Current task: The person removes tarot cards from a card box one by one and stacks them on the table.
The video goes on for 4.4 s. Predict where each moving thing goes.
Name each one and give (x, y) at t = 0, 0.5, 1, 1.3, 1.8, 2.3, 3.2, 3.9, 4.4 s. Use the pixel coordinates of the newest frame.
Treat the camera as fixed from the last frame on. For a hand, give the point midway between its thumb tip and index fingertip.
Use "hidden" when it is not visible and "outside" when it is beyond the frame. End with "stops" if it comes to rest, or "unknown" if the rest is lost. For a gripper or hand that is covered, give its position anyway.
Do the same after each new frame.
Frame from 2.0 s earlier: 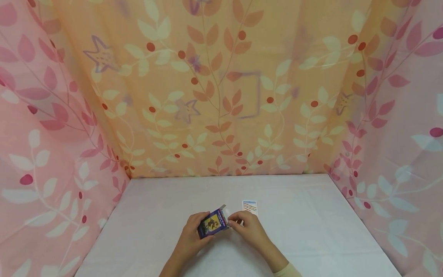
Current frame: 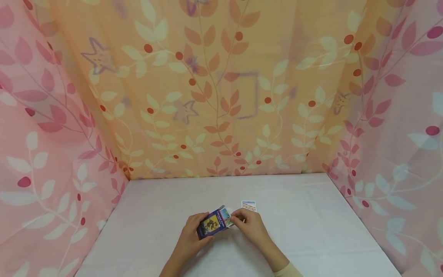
tarot card with red figure and green grass: (225, 216) (226, 214) (229, 213) (231, 211) (234, 209) (238, 206) (246, 203) (249, 203) (249, 207)
right hand: (229, 219) (233, 215) (238, 211) (241, 209) (247, 205) (252, 200) (255, 193) stops

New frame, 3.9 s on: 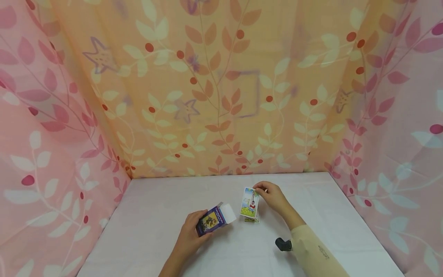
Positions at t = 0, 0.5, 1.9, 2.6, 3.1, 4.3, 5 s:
right hand: (254, 190) (253, 192) (252, 199) (253, 199) (252, 200) (249, 199) (242, 207)

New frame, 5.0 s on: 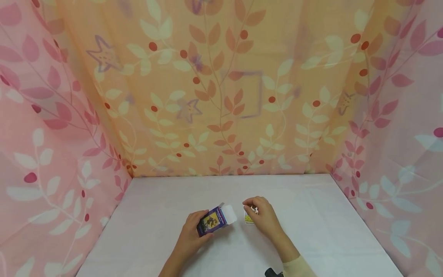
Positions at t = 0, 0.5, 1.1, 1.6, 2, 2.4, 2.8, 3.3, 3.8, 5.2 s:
right hand: (243, 207) (240, 212) (233, 219) (230, 222) (228, 223) (227, 224) (228, 223) (231, 221) (233, 217) (244, 209)

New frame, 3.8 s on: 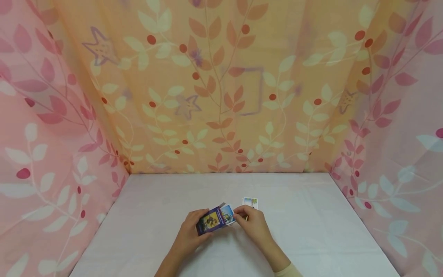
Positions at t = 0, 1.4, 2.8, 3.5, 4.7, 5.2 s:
tarot card with pale robed figure and blue sky: (227, 214) (232, 210) (243, 204) (250, 203) (251, 205) (252, 207)
right hand: (232, 216) (243, 208) (255, 197) (258, 191) (254, 194) (254, 195)

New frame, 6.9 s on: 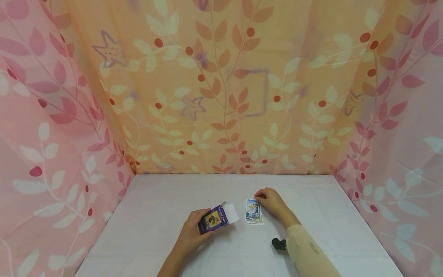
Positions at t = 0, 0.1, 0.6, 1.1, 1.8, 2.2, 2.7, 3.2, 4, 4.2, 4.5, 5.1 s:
right hand: (255, 199) (255, 199) (255, 201) (254, 203) (249, 208) (245, 211) (239, 215) (232, 220) (229, 222) stops

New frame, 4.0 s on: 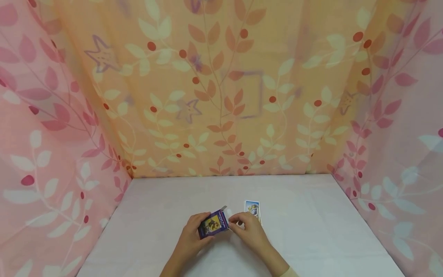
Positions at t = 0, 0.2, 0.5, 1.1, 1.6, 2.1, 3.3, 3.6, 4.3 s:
tarot card with yellow moon: hidden hidden hidden hidden (225, 218) (226, 219) (233, 213) (235, 212) (247, 206)
right hand: (227, 225) (227, 225) (226, 225) (227, 225) (228, 224) (230, 222) (244, 209) (246, 207) (260, 200)

